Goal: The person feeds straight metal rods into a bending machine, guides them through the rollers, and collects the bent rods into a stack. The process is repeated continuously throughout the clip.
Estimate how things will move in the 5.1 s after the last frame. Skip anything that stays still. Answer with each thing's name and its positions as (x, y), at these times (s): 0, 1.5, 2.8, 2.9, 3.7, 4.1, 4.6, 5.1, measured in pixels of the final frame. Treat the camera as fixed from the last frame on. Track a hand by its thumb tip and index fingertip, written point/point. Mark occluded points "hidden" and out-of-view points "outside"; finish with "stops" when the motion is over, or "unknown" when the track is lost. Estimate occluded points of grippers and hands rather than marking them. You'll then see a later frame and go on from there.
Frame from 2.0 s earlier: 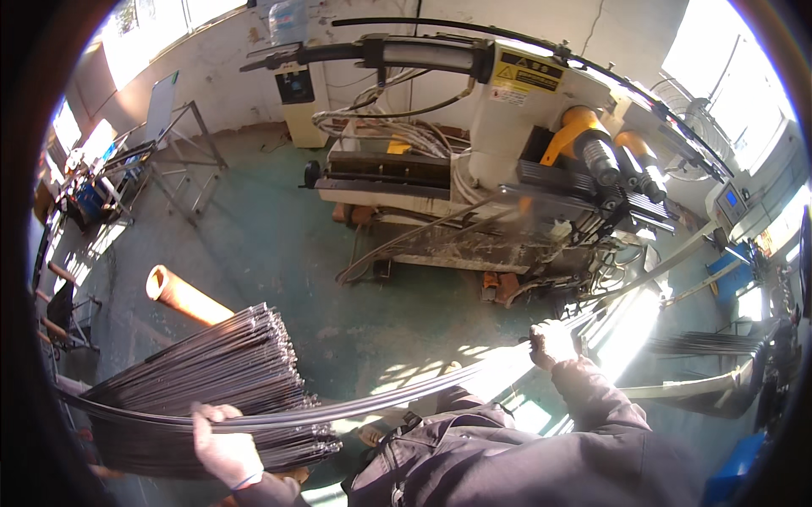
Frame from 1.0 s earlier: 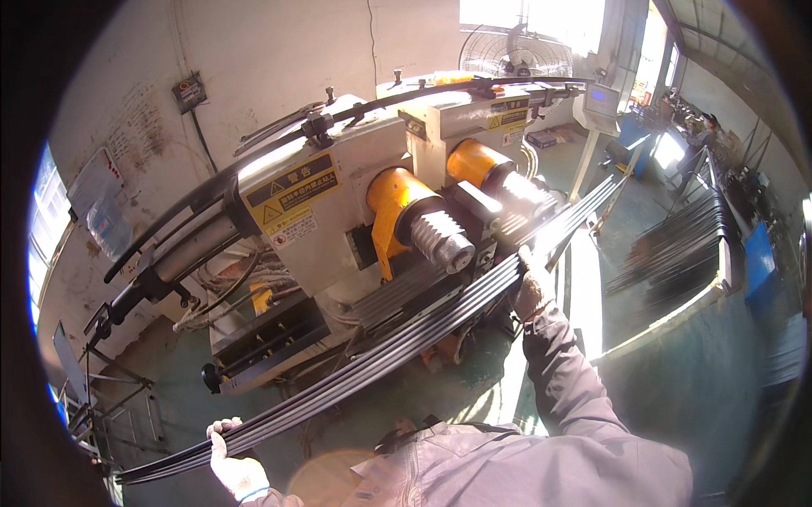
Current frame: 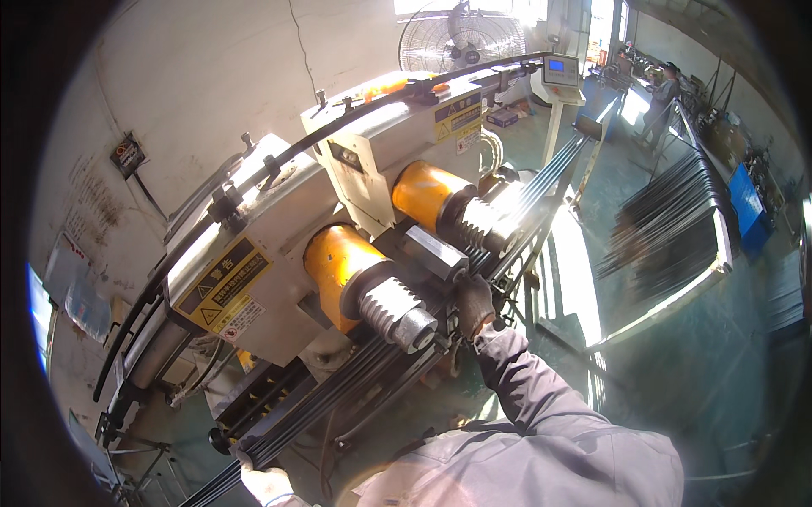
bundle of dark metal rods: (400, 345) (341, 394) (429, 382) (429, 384) (390, 338) (381, 344) (428, 299) (435, 303)
left hand: (236, 448)/(241, 436) outside/(199, 497) (303, 481)/(303, 472) (337, 467)/(330, 462) (292, 469)/(301, 466) (228, 471)/(236, 462) (132, 403)/(130, 388) (164, 233)/(173, 219)
right hand: (460, 270)/(451, 278) (514, 400)/(516, 397) (496, 371)/(498, 366) (503, 366)/(504, 362) (495, 318)/(489, 319) (476, 266)/(462, 266) (456, 264)/(442, 266) (453, 269)/(444, 247)

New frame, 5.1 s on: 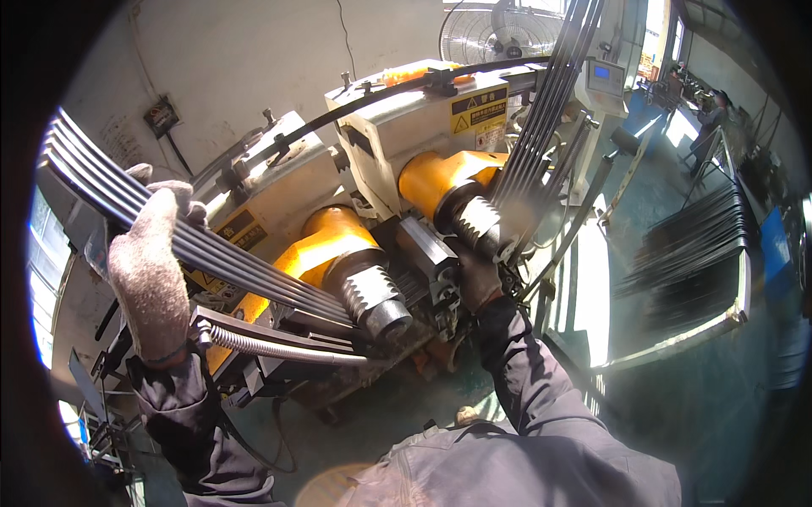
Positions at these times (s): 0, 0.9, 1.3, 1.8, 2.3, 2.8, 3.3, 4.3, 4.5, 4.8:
left hand: (161, 204)/(172, 191) (266, 138)/(249, 109) (260, 140)/(245, 112) (260, 146)/(245, 130) (230, 154)/(243, 151) (217, 170)/(233, 152) (223, 163)/(236, 151) unknown
right hand: (451, 265)/(446, 242) (455, 256)/(448, 238) (449, 257)/(445, 245) (446, 258)/(447, 246) (449, 266)/(439, 254) (447, 266)/(437, 254) (450, 265)/(439, 263) outside unknown

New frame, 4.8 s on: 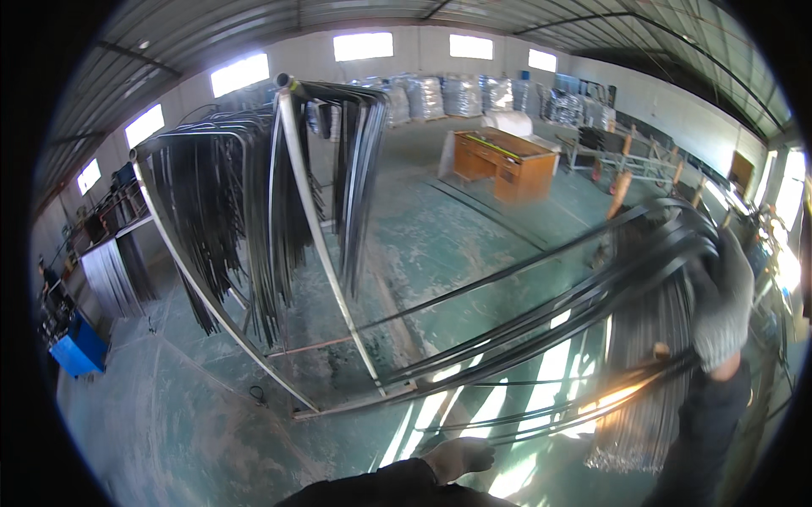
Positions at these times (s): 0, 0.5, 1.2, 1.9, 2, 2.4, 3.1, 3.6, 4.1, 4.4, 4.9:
bundle of dark metal rods: (679, 247) (269, 99) hidden hidden hidden hidden hidden hidden hidden hidden hidden
bundle of dark metal rods: hidden hidden hidden hidden hidden (630, 339) (643, 337) (642, 367) (634, 464) outside hidden
left hand: (479, 446)/(487, 444) (376, 369)/(378, 371) (368, 376)/(367, 378) (488, 392)/(488, 390) (523, 409)/(523, 407) (566, 419)/(564, 417) (605, 412)/(600, 413) (642, 410)/(641, 415) (677, 425)/(677, 426) (722, 459)/(722, 461) unknown
right hand: (699, 263)/(711, 233) (311, 13)/(323, 2) (346, 196)/(347, 183) (602, 431)/(626, 435) (605, 431)/(624, 432) (605, 431)/(608, 435) (628, 419)/(622, 431) outside outside unknown

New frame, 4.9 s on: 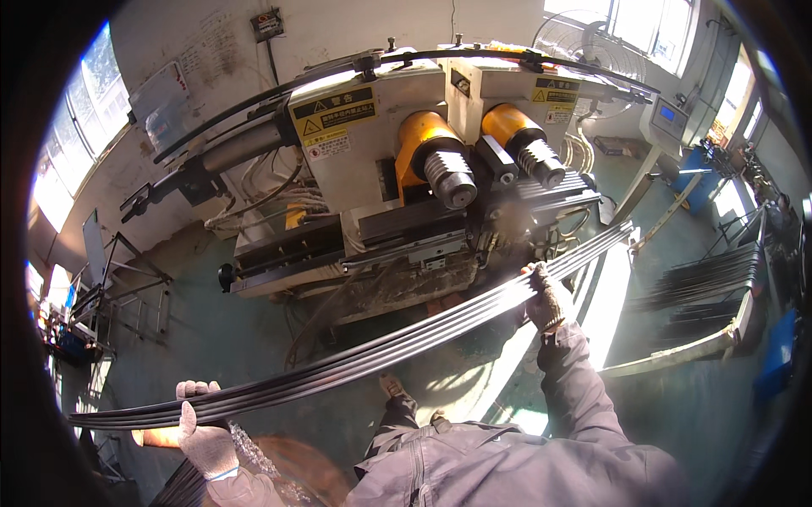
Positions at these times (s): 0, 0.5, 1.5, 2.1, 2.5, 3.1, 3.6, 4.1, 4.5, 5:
bundle of dark metal rods: (406, 340) (421, 228) (422, 227) (420, 239) (393, 231) (375, 251) (441, 260) (436, 282) (428, 256) (423, 230)
left hand: (186, 402)/(184, 382) (247, 280)/(253, 276) (280, 253)/(292, 251) (306, 251)/(321, 251) (259, 258)/(270, 253) (168, 302)/(169, 297) (156, 310)/(168, 303) (307, 312)/(319, 305) (299, 291)/(308, 280) (265, 280)/(276, 265)
right hand: (542, 266)/(533, 264) (507, 215)/(518, 204) (518, 204)/(504, 212) (520, 261)/(510, 265) (509, 298)/(506, 307) (485, 359)/(485, 368) (464, 338)/(466, 349) (505, 314)/(508, 314) (500, 318)/(499, 324) (528, 210)/(525, 208)

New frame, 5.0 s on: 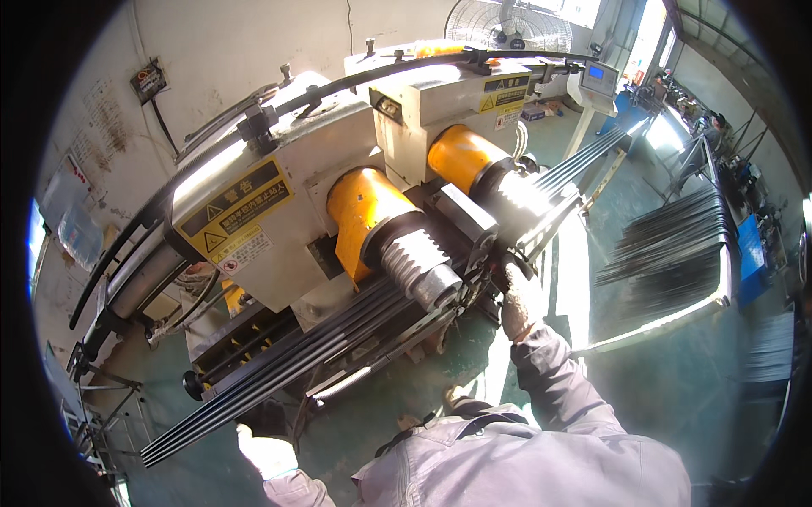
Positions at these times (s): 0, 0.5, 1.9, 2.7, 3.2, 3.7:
bundle of dark metal rods: (387, 302) (386, 295) (459, 253) (459, 254) (461, 254) (456, 249)
left hand: (244, 422)/(246, 402) (196, 409)/(204, 395) (332, 87)/(317, 49) (336, 77)/(333, 53) (318, 25)/(312, 25) (319, 121)/(332, 110)
right hand: (509, 259)/(502, 251) (478, 244)/(468, 244) (476, 234)/(469, 215) (480, 236)/(467, 215) (473, 223)/(465, 217) (466, 248)/(462, 228)

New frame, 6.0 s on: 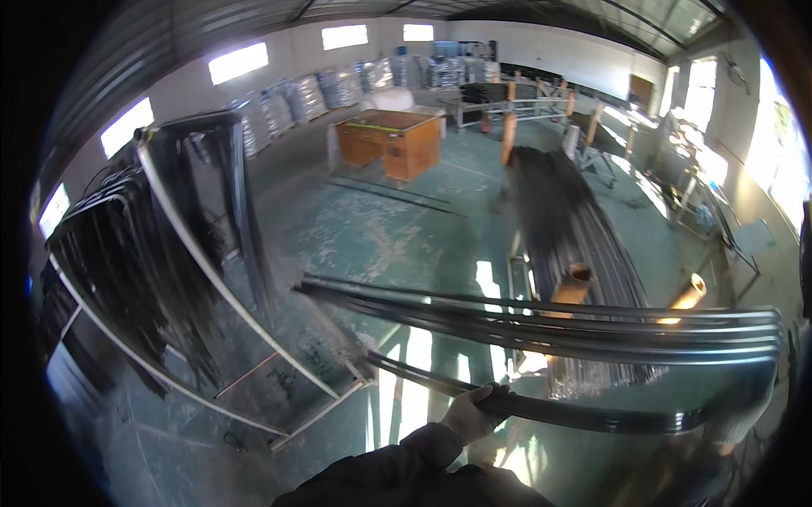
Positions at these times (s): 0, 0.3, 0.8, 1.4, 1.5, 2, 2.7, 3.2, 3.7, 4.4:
bundle of dark metal rods: (685, 336) (463, 104) (137, 166) hidden hidden hidden hidden hidden hidden hidden
bundle of dark metal rods: hidden hidden hidden hidden hidden hidden (551, 265) (554, 267) (567, 287) (604, 441)
left hand: (493, 388)/(503, 386) (400, 356)/(418, 359) (323, 387)/(326, 389) (290, 371)/(286, 379) (300, 372)/(296, 377) (335, 364)/(337, 366) (495, 347)/(491, 348) (520, 334)/(517, 338) (559, 343)/(556, 355) (629, 328)/(627, 331)
right hand: (751, 382)/(757, 367) (459, 106)/(458, 80) (161, 58)/(167, 49) (187, 121)/(183, 105) (199, 143)/(196, 124) (482, 361)/(496, 353) (555, 356)/(571, 357) (560, 355)/(564, 361) (591, 407)/(595, 423) outside

